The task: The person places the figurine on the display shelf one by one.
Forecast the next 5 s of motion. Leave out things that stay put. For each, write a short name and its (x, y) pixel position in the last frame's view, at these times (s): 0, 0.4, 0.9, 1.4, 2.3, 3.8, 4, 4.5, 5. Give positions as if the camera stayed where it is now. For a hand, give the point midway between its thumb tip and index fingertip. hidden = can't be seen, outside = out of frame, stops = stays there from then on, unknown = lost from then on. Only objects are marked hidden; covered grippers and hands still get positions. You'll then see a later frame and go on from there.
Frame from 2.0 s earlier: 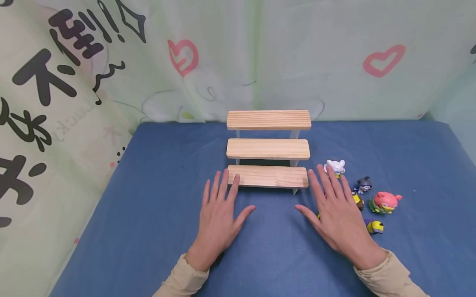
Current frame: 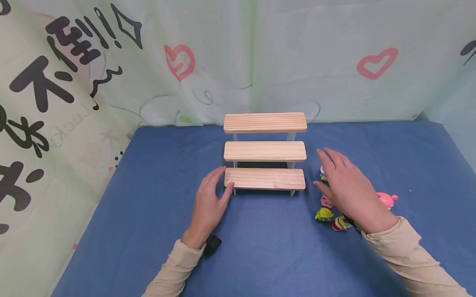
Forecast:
white-hooded Pikachu figurine: (324, 172) (324, 172) (324, 172) (328, 171) (331, 171) (331, 158) (330, 155) (330, 148) (324, 141)
right hand: (321, 168) (326, 166) (328, 166) (329, 170) (330, 171) (328, 156) (328, 153) (328, 145) (320, 140)

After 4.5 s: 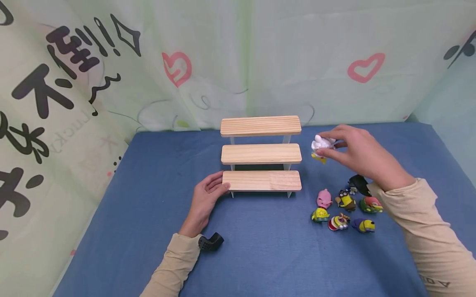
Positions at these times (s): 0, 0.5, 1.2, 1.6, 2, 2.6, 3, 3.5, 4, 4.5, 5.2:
white-hooded Pikachu figurine: (321, 147) (314, 141) (299, 135) (292, 131) (281, 128) (267, 124) (258, 120) (247, 115) (242, 115) (237, 114) (235, 114)
right hand: (321, 147) (314, 142) (300, 136) (292, 133) (282, 129) (269, 125) (259, 122) (247, 118) (242, 117) (236, 116) (233, 114)

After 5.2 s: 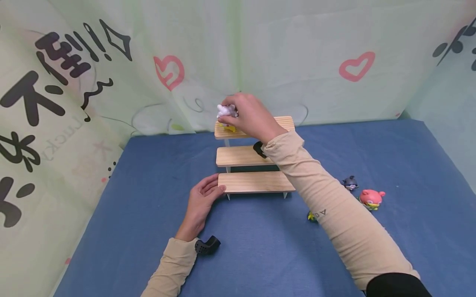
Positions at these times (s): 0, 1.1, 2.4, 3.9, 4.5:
right hand: (227, 116) (229, 116) (250, 120) (275, 151) (283, 163)

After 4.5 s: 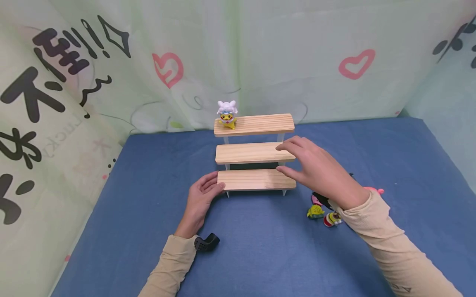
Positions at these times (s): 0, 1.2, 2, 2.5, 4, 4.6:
yellow and green Minion figurine: (315, 212) (315, 212) (315, 212) (315, 212) (314, 210) (310, 199)
right hand: (283, 161) (294, 184) (304, 197) (310, 204) (313, 210) (309, 200)

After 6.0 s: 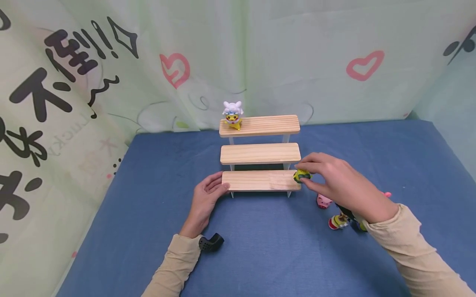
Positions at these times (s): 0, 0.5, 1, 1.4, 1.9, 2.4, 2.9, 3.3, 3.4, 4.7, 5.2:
yellow and green Minion figurine: (302, 176) (297, 166) (290, 155) (288, 149) (281, 141) (274, 133) (266, 127) (262, 124) (262, 124) (256, 118) (257, 117)
right hand: (303, 178) (299, 167) (293, 157) (290, 151) (283, 142) (275, 133) (268, 127) (264, 124) (264, 123) (257, 119) (258, 119)

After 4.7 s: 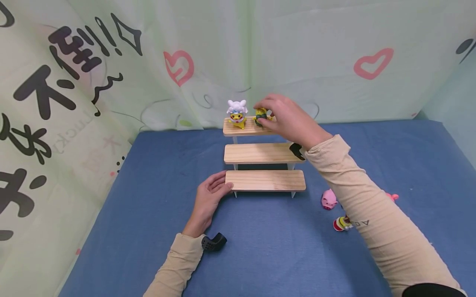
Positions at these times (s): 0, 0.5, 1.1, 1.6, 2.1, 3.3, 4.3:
right hand: (262, 118) (263, 118) (267, 117) (274, 120) (283, 127) (299, 147) (315, 169)

